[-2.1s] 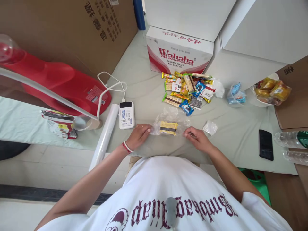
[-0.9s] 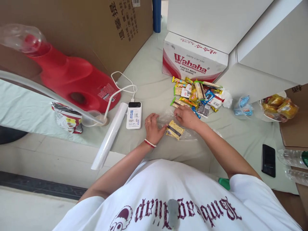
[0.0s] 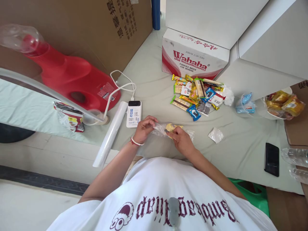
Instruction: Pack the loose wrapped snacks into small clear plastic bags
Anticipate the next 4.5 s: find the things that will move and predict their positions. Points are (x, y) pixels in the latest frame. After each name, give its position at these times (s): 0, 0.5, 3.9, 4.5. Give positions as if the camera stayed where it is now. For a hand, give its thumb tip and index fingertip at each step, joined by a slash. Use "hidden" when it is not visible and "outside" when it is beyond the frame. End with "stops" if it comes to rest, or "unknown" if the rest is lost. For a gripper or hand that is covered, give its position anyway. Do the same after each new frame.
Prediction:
yellow wrapped snack bars: (172, 129) (172, 128) hidden (257, 107)
small clear plastic bag: (171, 130) (171, 130) hidden (256, 107)
left hand: (154, 127)/(153, 128) (162, 133)/(154, 134) (152, 147)/(158, 143) (165, 139)/(168, 140)

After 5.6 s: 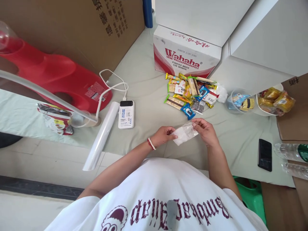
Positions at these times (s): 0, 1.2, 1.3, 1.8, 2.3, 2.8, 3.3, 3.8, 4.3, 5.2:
small clear plastic bag: (185, 133) (180, 130) (181, 130) (184, 124) (174, 125) (178, 129) (189, 135) (181, 131) (175, 128) (173, 130)
left hand: (181, 137)/(176, 136) (164, 133)/(162, 129) (173, 132)/(171, 125) (176, 118)/(173, 121) (162, 109)/(161, 114) (179, 133)/(171, 133) (176, 132)/(171, 133) (174, 127)/(173, 133) (163, 116)/(164, 124) (169, 121)/(166, 126)
right hand: (191, 124)/(191, 122) (198, 125)/(197, 123) (194, 125)/(192, 122) (209, 119)/(204, 115) (184, 126)/(184, 127) (186, 125)/(187, 126) (191, 129)/(193, 129) (184, 132)/(187, 129) (177, 134)/(179, 129) (183, 134)/(185, 134)

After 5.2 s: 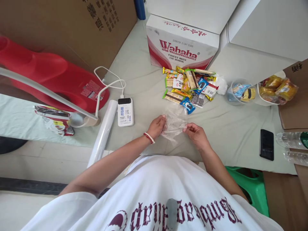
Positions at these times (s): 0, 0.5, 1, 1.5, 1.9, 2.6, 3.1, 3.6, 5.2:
small clear plastic bag: (173, 125) (176, 131) (174, 130) (176, 130) (178, 131) (172, 122) (173, 119) (183, 129) (178, 134)
blue wrapped snack: (188, 106) (188, 106) (188, 106) (188, 106) (188, 106) (188, 106) (188, 106) (188, 106) (204, 92)
left hand: (169, 115)/(166, 122) (167, 131)/(164, 131) (157, 139)/(167, 138) (174, 123)/(175, 124) (180, 114)/(177, 115) (159, 106)/(157, 109) (157, 108)/(156, 99) (157, 133)/(162, 137) (167, 149)/(170, 132)
right hand: (183, 129)/(185, 128) (185, 131)/(187, 132) (193, 118)/(191, 120) (181, 109)/(183, 111) (188, 113)/(189, 114) (196, 110)/(195, 112) (193, 121)/(194, 121) (203, 126)/(205, 124) (203, 89)/(205, 93)

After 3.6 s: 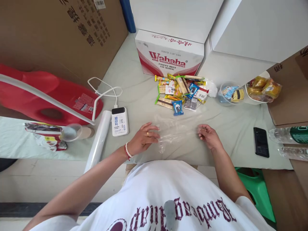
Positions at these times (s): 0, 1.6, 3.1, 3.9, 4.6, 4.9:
small clear plastic bag: (177, 133) (173, 139) (173, 139) (170, 136) (169, 131) (169, 129)
blue wrapped snack: (178, 108) (194, 97) (166, 140) (170, 139) stops
blue wrapped snack: (193, 89) (196, 89) (175, 135) (179, 135) stops
left hand: (153, 139)/(157, 144) (164, 155)/(166, 138) (158, 148)/(161, 135) (156, 140)/(157, 134) (140, 130)/(138, 128) (174, 147)/(181, 144)
right hand: (197, 129)/(199, 126) (194, 93)/(197, 96) (176, 142)/(173, 127) (188, 131)/(185, 132) (182, 128)/(186, 132) (181, 127)/(183, 132)

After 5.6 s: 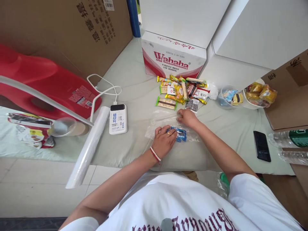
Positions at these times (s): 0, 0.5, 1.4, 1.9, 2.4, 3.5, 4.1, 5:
small clear plastic bag: (174, 128) (171, 134) (183, 134) (173, 132) (188, 131) hidden (233, 99) (233, 99)
blue wrapped snack: (176, 133) (167, 134) (180, 135) (184, 133) (187, 131) hidden (231, 99) (231, 99)
blue wrapped snack: (181, 135) (175, 134) (183, 135) (188, 133) (192, 131) hidden (236, 98) (236, 98)
small clear plastic bag: hidden hidden hidden hidden hidden (211, 86) (199, 112) (165, 134)
folded clear plastic bag: hidden hidden hidden hidden hidden hidden (192, 115) (180, 113)
left hand: (176, 136)/(178, 134) (160, 129)/(165, 131) (178, 133)/(178, 135) (175, 133)/(171, 129) (186, 140)/(183, 129) (148, 152)/(149, 147) (158, 140)/(160, 139) (164, 134)/(165, 135)
right hand: (178, 118)/(178, 115) (181, 139)/(173, 139) (188, 134)/(187, 130) (179, 132)/(176, 134) (193, 133)/(192, 129) (212, 89)/(213, 87) (203, 115)/(203, 115) (166, 138)/(164, 137)

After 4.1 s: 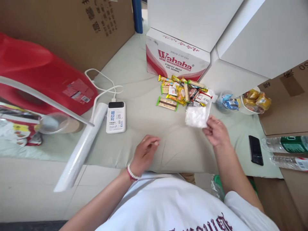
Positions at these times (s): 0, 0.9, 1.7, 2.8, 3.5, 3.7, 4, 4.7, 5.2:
small clear plastic bag: (201, 115) (166, 135) (183, 124) (176, 138) (170, 133) (172, 133) (171, 133) (172, 129) (173, 133)
folded clear plastic bag: (194, 117) (185, 114) stops
left hand: (159, 141)/(161, 140) (166, 136)/(166, 137) (153, 133)/(148, 130) (164, 116)/(160, 124) (162, 137)/(167, 134) (167, 130)/(166, 133) (177, 128)/(169, 130) (172, 127)/(169, 129) (171, 126)/(168, 127)
right hand: (205, 118)/(205, 118) (168, 139)/(164, 138) (204, 124)/(201, 128) (184, 128)/(183, 131) (182, 130)/(181, 132) (184, 131)/(180, 131) (173, 137)/(167, 137) (181, 129)/(179, 130) (178, 128)/(177, 129)

